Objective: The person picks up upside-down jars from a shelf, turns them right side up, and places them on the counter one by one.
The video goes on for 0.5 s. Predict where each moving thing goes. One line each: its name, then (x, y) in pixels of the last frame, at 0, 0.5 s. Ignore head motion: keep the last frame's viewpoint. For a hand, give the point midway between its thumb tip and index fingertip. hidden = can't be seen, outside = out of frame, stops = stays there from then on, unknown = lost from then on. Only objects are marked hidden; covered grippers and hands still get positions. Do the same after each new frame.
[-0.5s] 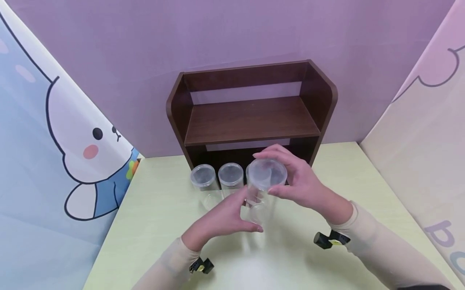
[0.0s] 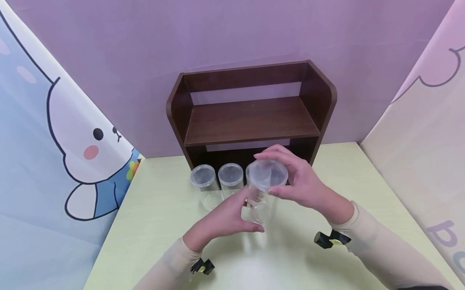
left hand: (263, 208) (237, 191)

